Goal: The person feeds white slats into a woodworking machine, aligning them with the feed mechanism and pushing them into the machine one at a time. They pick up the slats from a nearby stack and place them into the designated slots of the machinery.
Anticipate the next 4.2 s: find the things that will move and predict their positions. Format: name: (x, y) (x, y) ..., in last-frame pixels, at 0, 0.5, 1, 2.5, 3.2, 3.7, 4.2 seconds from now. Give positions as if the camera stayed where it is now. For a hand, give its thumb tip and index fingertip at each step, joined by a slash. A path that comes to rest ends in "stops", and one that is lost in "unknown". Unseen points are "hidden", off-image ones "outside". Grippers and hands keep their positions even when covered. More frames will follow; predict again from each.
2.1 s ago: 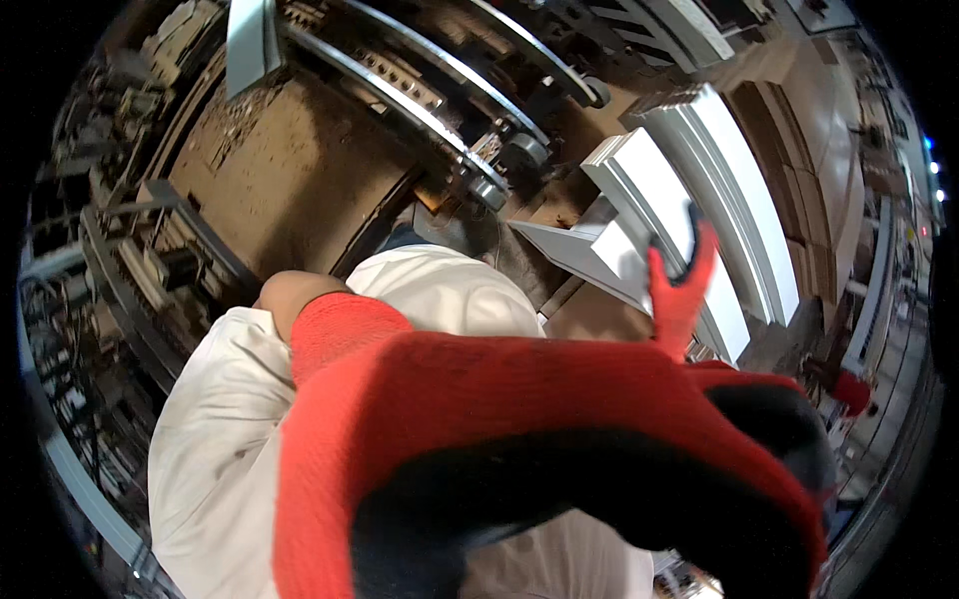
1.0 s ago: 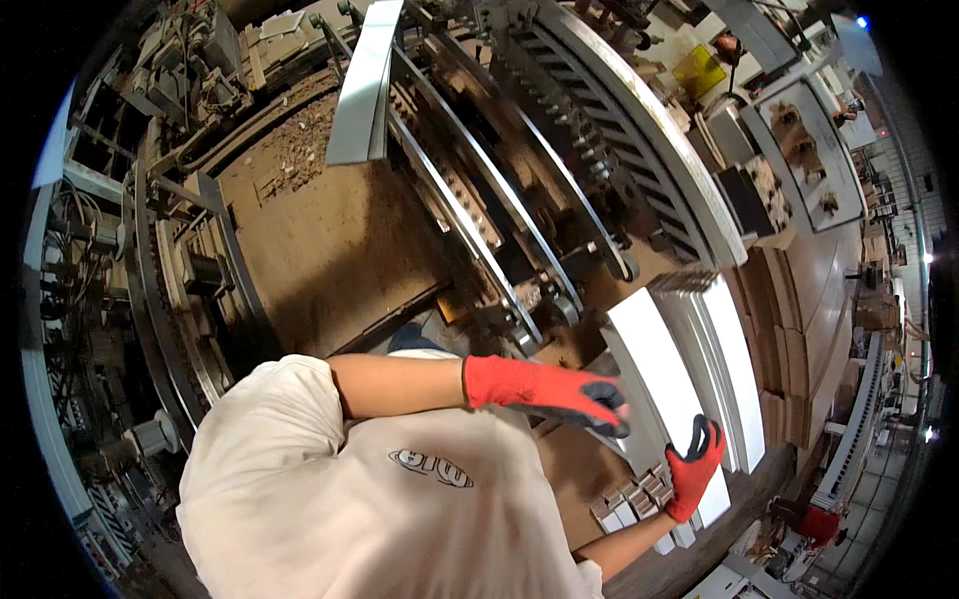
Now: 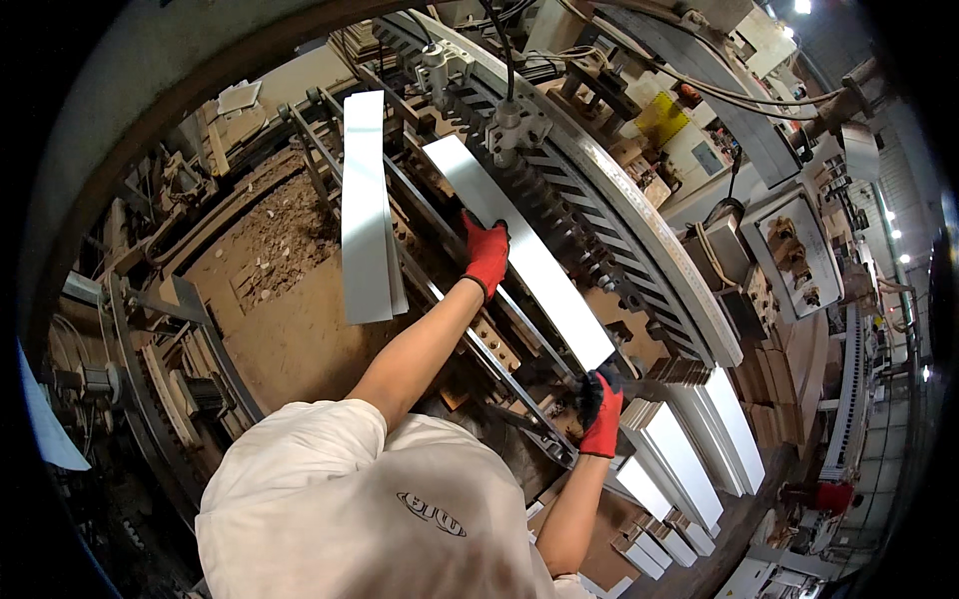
white slat: (527, 249) (541, 230) (553, 223) (534, 217) (527, 218) (545, 231) (545, 231)
left hand: (503, 222)/(468, 207) (519, 209)/(476, 191) (535, 214)/(495, 191) (522, 233)/(498, 192) (530, 239)/(500, 196) (625, 562)/(659, 541) outside
right hand: (595, 373)/(599, 367) (606, 338)/(610, 336) (615, 318)/(615, 315) (530, 357)/(539, 343) (545, 348)/(559, 335) (576, 393)/(593, 354) (513, 578)/(458, 587)

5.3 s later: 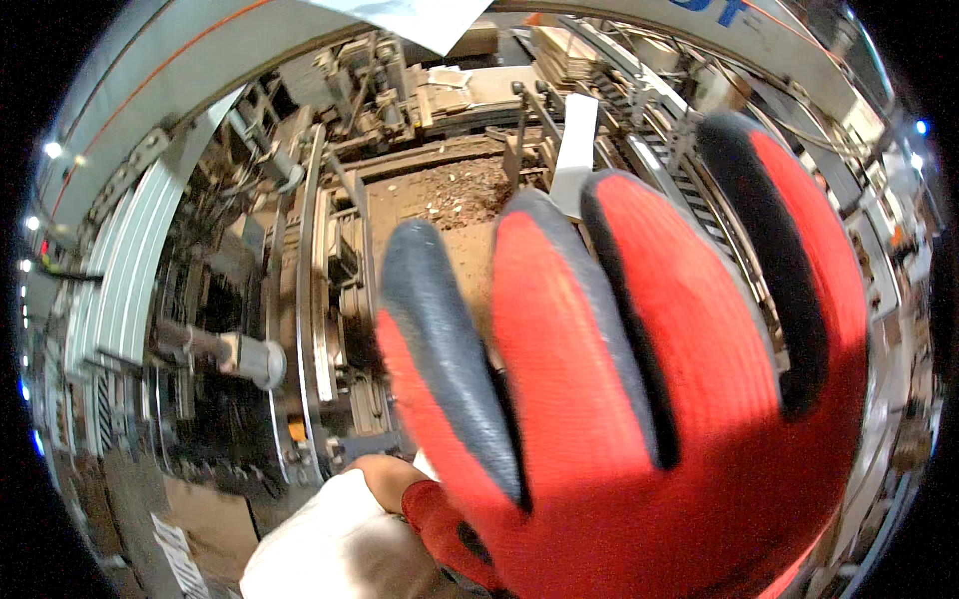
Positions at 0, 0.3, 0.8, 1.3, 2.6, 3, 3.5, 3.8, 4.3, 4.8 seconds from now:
left hand: (487, 552)/(545, 527) outside/(669, 579) outside/(686, 587) (585, 584)/(642, 579) outside (361, 585)/(427, 572) outside/(489, 583) (469, 558)/(496, 532) (447, 580)/(466, 562) (478, 583)/(510, 563)
right hand: (496, 439)/(412, 391) (705, 463)/(684, 426) (691, 400)/(700, 373) (684, 450)/(693, 419) (602, 413)/(607, 363) (591, 412)/(599, 363) (506, 387)/(479, 305) (469, 412)/(418, 340) (550, 411)/(545, 366) (567, 472)/(578, 451)

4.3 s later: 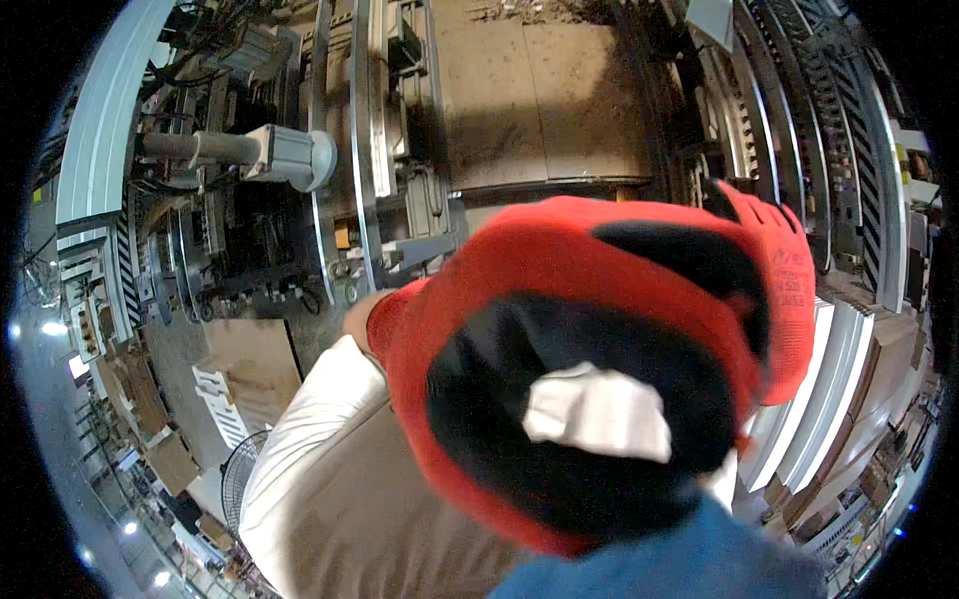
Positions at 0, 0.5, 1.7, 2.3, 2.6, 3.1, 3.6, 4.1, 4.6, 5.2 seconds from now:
white slat: (819, 106) (819, 106) (819, 106) (819, 106) (819, 106) (819, 106) (819, 106) (765, 143) (785, 149) (817, 167)
left hand: (664, 517)/(689, 483) (717, 525)/(753, 489) (823, 501)/(852, 474) (908, 382)/(913, 362) (914, 308)/(913, 288) (766, 147)/(791, 126) (765, 141)/(782, 129) (768, 148)/(774, 125) (759, 138)/(777, 130) (762, 153)/(788, 138)
right hand: (711, 248)/(726, 191) (657, 319)/(669, 297) (638, 327)/(636, 326) (707, 280)/(696, 277) (711, 260)/(700, 259) (697, 222)/(686, 223) (694, 193)/(685, 196) (678, 176)/(670, 181) (684, 179)/(688, 177) (712, 221)/(720, 213)

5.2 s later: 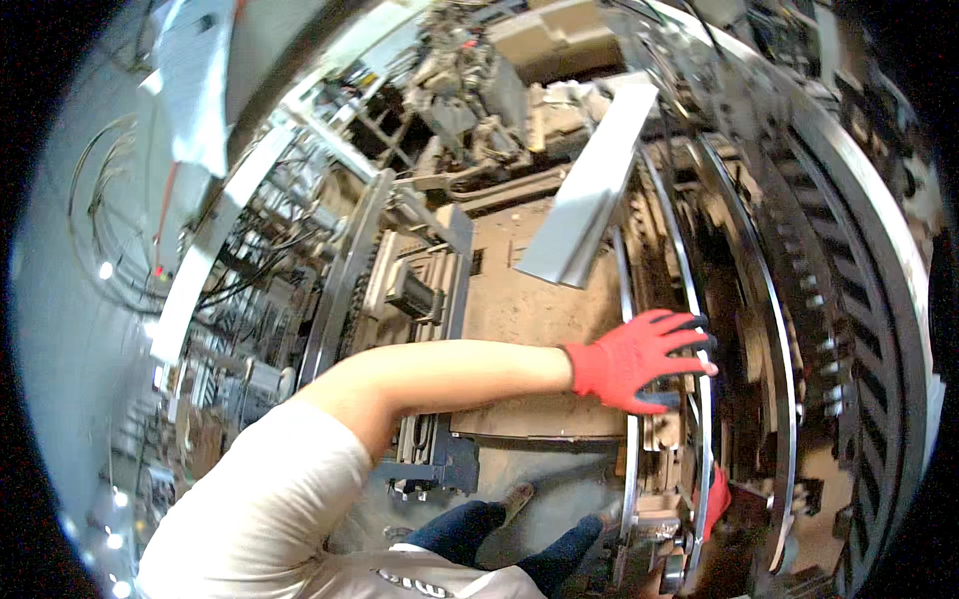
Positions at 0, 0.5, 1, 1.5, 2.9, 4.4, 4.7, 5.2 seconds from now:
white slat: (704, 424) (671, 491) outside (440, 584) (252, 176) (249, 204) (217, 176) (254, 212)
left hand: (662, 410)/(715, 366) (667, 404)/(711, 365) (674, 399)/(718, 360) (680, 406)/(718, 355) (529, 213)/(565, 213) (514, 262)/(556, 228) (568, 275)/(600, 212) (564, 288)/(594, 229)
right hand: (701, 476)/(717, 464) (715, 520)/(739, 517) (701, 563)/(721, 563) outside (553, 558)/(582, 583) outside (487, 583)/(536, 588) outside

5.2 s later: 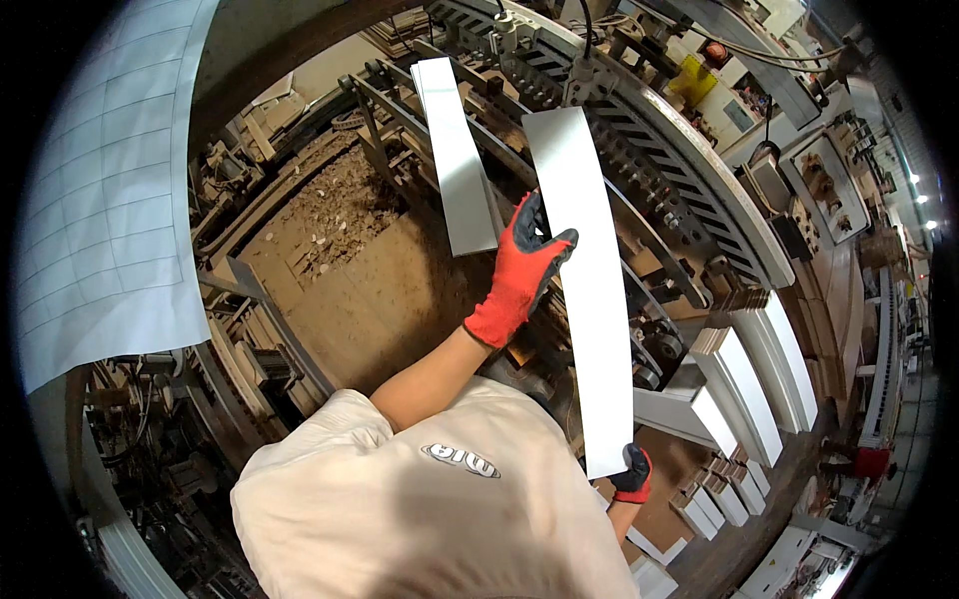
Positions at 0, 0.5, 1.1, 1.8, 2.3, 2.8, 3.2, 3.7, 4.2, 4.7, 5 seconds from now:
white slat: (593, 277) (594, 277) (631, 307) (604, 290) (535, 279) (511, 230) (468, 217) (454, 142) (454, 137) (455, 146) (477, 149)
left hand: (573, 238)/(553, 194) (573, 240)/(554, 197) (594, 258)/(575, 232) (442, 179)/(490, 167) (377, 273)/(403, 249) (454, 373)/(440, 331) (372, 338)/(396, 296) (436, 217)/(447, 203) (454, 212)/(469, 208) (443, 223)/(451, 207) (567, 269)/(545, 209)
right hand: (629, 454)/(626, 449) (633, 463)/(628, 446) (704, 486)/(730, 449) (695, 452)/(698, 420) (694, 347)/(676, 308) (478, 241)/(521, 225) (438, 247)/(486, 201) (443, 186)/(471, 145) (458, 210)/(477, 178) (460, 232)/(484, 191) (594, 319)/(628, 292)

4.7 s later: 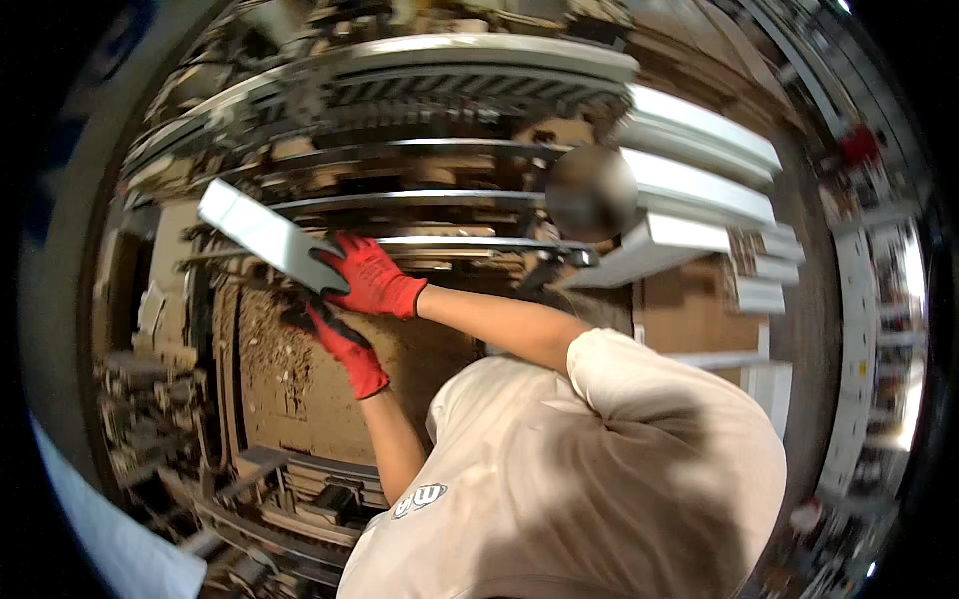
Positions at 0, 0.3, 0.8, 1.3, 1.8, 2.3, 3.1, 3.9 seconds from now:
white slat: (273, 240) (287, 226) stops
white slat: (701, 187) (701, 187) (702, 196) (693, 191) (523, 168) (449, 138) (394, 124) (404, 131)
left hand: (316, 303)/(313, 284) (420, 257)/(356, 232) (568, 267)/(570, 222) (636, 244)/(626, 211) (419, 172)/(437, 191) (357, 152)/(348, 166) (380, 140)/(344, 147) (406, 150)/(362, 142)
right hand: (335, 295)/(323, 250) (492, 264)/(501, 216) (701, 222)/(704, 186) (697, 218)/(692, 179) (606, 190)/(612, 159) (556, 160)/(557, 155) (501, 126)/(503, 125) (492, 224)/(483, 192)

